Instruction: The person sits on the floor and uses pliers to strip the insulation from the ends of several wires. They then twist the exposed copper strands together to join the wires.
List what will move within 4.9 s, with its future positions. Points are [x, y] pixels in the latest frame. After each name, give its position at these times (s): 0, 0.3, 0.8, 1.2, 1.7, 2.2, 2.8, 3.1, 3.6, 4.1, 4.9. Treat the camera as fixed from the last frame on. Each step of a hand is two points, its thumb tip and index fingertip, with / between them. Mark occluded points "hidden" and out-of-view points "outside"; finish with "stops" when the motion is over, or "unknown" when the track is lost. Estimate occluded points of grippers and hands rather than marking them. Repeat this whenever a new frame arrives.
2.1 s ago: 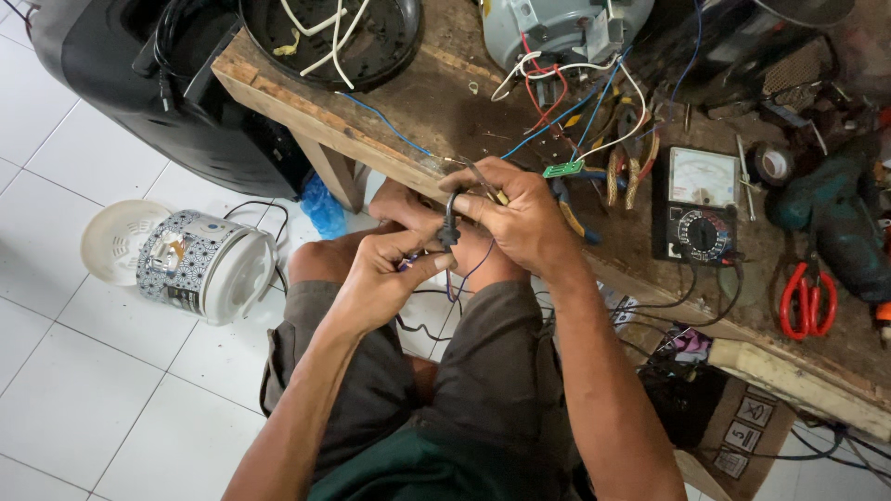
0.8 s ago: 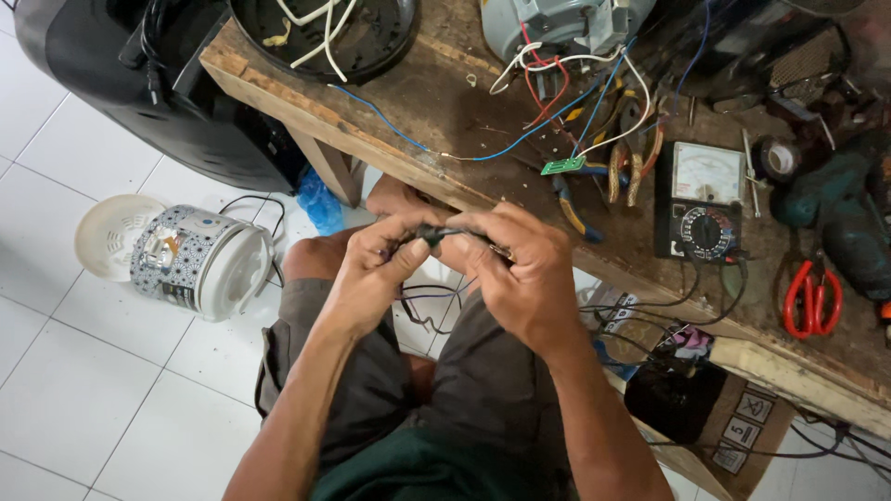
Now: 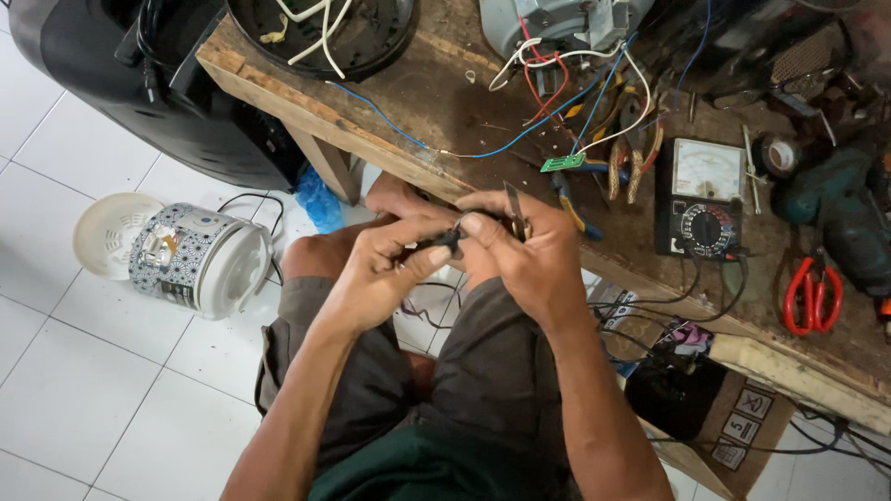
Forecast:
yellow utility knife: [519, 223] [510, 222] [477, 240] [497, 209] [500, 175] [472, 172] [468, 171] [465, 172] [463, 173] [473, 189] [477, 294]
black power cord with blue and brown wires: [445, 241] [454, 234] [445, 208] [448, 167] [451, 157] [452, 159] [453, 158] [453, 159] [452, 158] [448, 156] [449, 188]
left hand: [454, 255]/[465, 232] [463, 234]/[465, 241] [442, 181]/[444, 179] [451, 142]/[431, 153] [452, 131]/[431, 145] [456, 134]/[436, 146] [458, 127]/[425, 147] [458, 129]/[428, 149] [461, 124]/[425, 146] [460, 125]/[428, 144] [422, 170]/[415, 190]
right hand: [467, 214]/[461, 207] [466, 212]/[460, 192] [447, 230]/[447, 237] [466, 198]/[489, 185] [502, 179]/[501, 168] [468, 174]/[476, 178] [471, 179]/[477, 184] [470, 191]/[470, 184] [472, 201]/[474, 185] [473, 198]/[485, 203] [482, 181]/[476, 205]

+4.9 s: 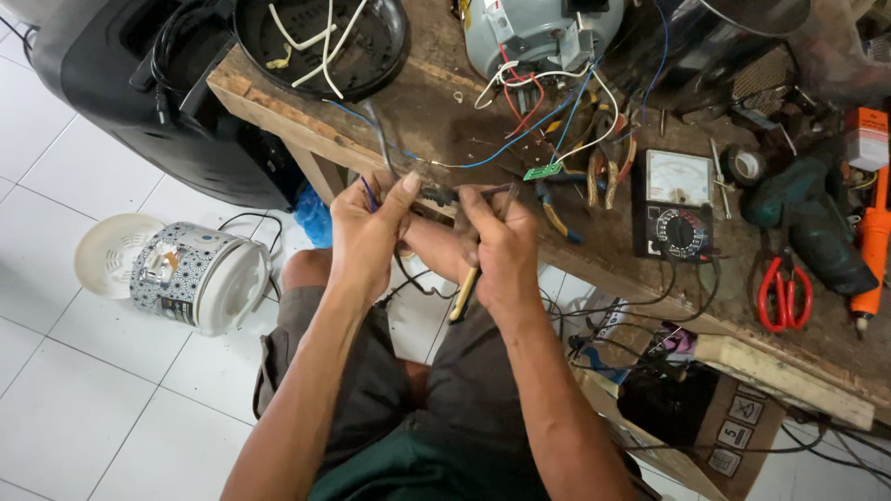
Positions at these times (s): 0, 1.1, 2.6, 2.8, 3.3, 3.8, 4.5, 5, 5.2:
yellow utility knife: [465, 289] [506, 277] [480, 197] [479, 202] [474, 216] [462, 202] [461, 196] [465, 201] [466, 204]
black power cord with blue and brown wires: [437, 193] [424, 194] [441, 172] [444, 171] [441, 182] [446, 163] stops
left hand: [412, 177]/[406, 197] [421, 199]/[430, 182] [428, 167]/[438, 157] [427, 169]/[439, 157] [442, 164]/[437, 156] [444, 162]/[442, 152] stops
right hand: [467, 186]/[462, 207] [491, 293]/[492, 293] [475, 230]/[480, 184] [478, 228]/[488, 183] [468, 226]/[474, 187] [459, 235]/[468, 198] [463, 230]/[464, 195] [464, 218]/[463, 200] [466, 228]/[470, 205]

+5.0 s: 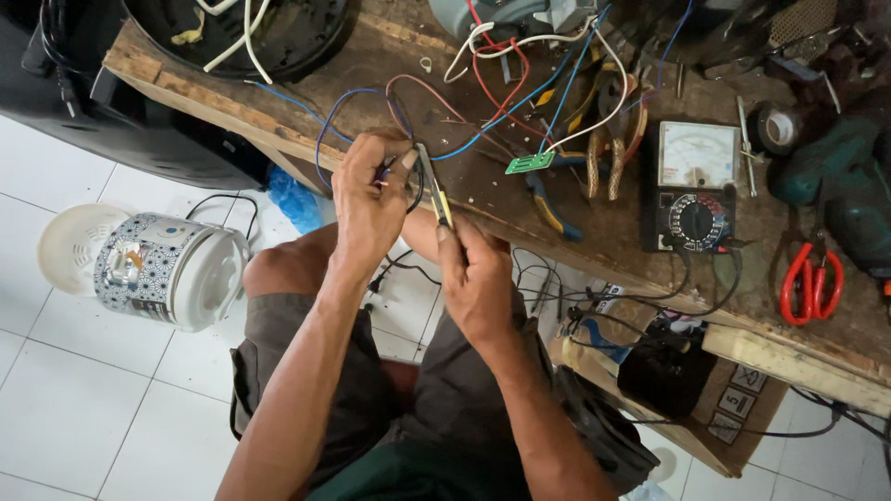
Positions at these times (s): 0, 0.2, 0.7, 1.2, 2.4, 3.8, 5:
yellow utility knife: [440, 203] [443, 205] [438, 202] [432, 195] [431, 185] [431, 176] [439, 196]
black power cord with blue and brown wires: [416, 156] [417, 155] [417, 157] [420, 160] [421, 161] [423, 160] [428, 171]
left hand: [415, 153]/[412, 147] [413, 152]/[412, 147] [416, 156]/[413, 146] [416, 159]/[414, 155] [415, 157]/[415, 151] [416, 157]/[418, 162] [412, 162]/[419, 175]
right hand: [440, 226]/[438, 201] [444, 234]/[447, 205] [445, 234]/[449, 186] [441, 236]/[440, 197] [444, 238]/[441, 192] [442, 226]/[441, 176] [452, 247]/[446, 198]

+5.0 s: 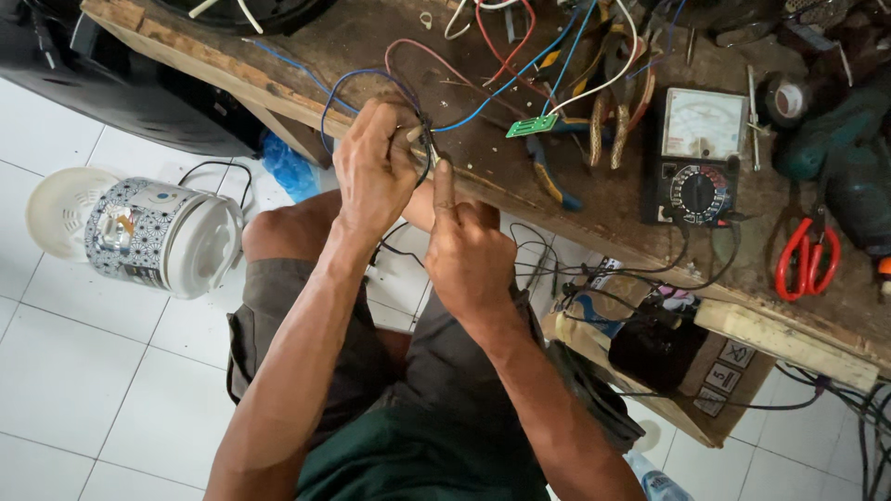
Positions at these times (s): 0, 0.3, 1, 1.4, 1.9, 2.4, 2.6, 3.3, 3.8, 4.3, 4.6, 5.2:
yellow utility knife: [436, 159] [436, 163] [439, 169] [441, 172] [440, 178] [450, 166] [437, 167] stops
right hand: [448, 212]/[443, 161] [452, 220]/[444, 164] [454, 242]/[449, 181] [453, 245]/[450, 183] [457, 252]/[453, 190] [450, 207]/[459, 155] [438, 201]/[443, 153] stops

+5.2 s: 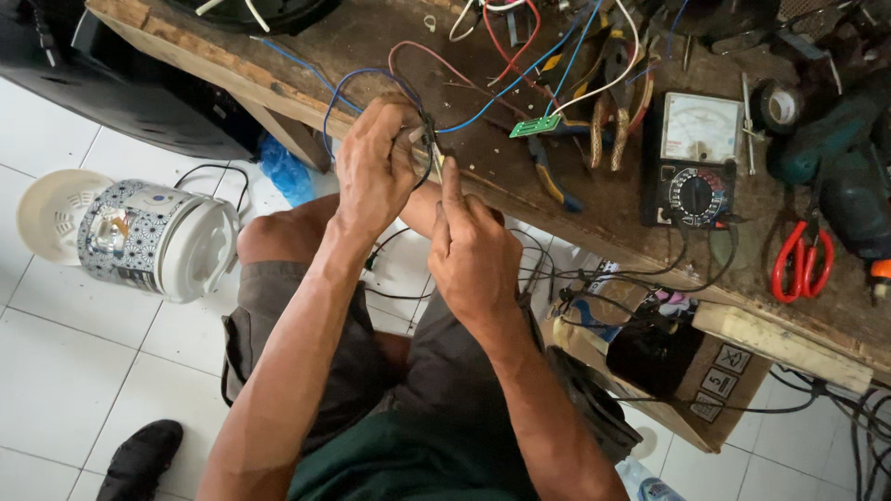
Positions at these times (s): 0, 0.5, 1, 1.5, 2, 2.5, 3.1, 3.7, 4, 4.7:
right hand: [444, 204]/[449, 159] [443, 199]/[446, 148] [441, 194]/[448, 147] [449, 200]/[450, 149] [451, 203]/[450, 151] [441, 229]/[443, 148] [450, 236]/[453, 157] [452, 222]/[449, 147] [451, 221]/[450, 141] [445, 242]/[452, 163]

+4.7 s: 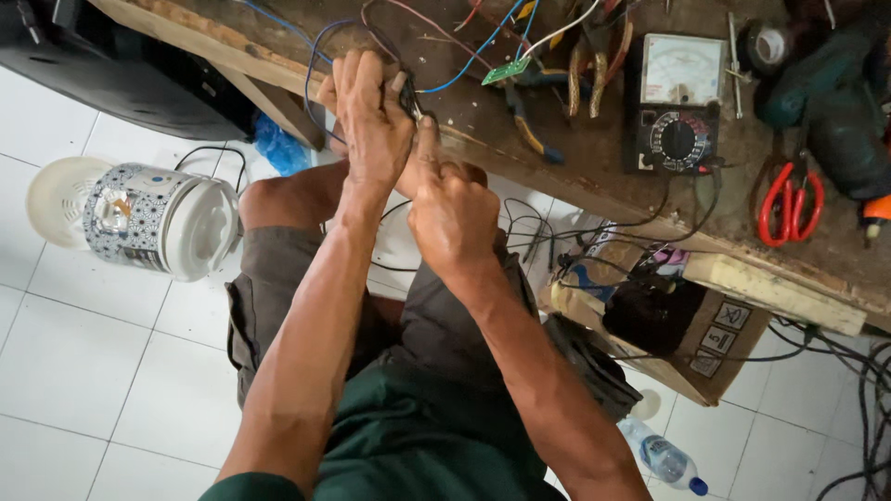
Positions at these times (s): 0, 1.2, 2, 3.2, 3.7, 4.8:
yellow utility knife: [419, 117] [426, 145] [531, 150] [484, 121] [471, 138] [442, 128]
black power cord with blue and brown wires: [406, 92] [404, 93] [395, 81] [349, 103] [358, 109] [384, 152]
left hand: [398, 74]/[388, 90] [396, 78]/[380, 91] [399, 71]/[389, 52] [352, 118]/[323, 71] [360, 116]/[326, 63] [406, 160]/[403, 127]
right hand: [430, 202]/[429, 119] [435, 214]/[435, 149] [520, 190]/[530, 167] [484, 151]/[457, 178] [473, 165]/[455, 161] [397, 125]/[402, 132]

